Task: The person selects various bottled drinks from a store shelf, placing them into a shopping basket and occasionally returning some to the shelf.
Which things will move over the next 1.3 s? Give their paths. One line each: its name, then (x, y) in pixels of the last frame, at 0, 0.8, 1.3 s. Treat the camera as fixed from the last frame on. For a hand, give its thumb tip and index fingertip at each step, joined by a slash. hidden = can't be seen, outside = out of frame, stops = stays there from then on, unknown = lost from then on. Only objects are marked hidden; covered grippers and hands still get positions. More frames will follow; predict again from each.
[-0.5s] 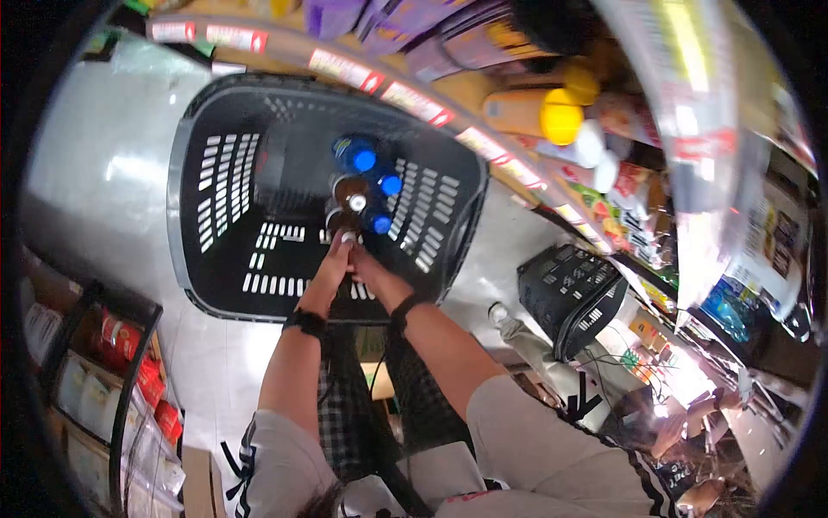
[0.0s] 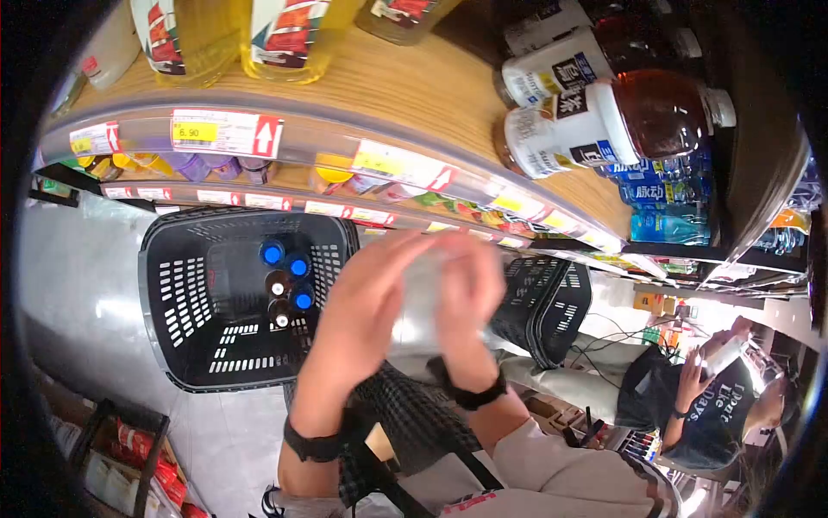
large oolong tea bottle with white label: (611, 124) (588, 287) (274, 377)
left hand: (397, 282)/(422, 243) (489, 324)/(515, 278) (256, 401)/(224, 364)
right hand: (444, 255)/(449, 239) (485, 292)/(552, 245) (264, 405)/(255, 350)

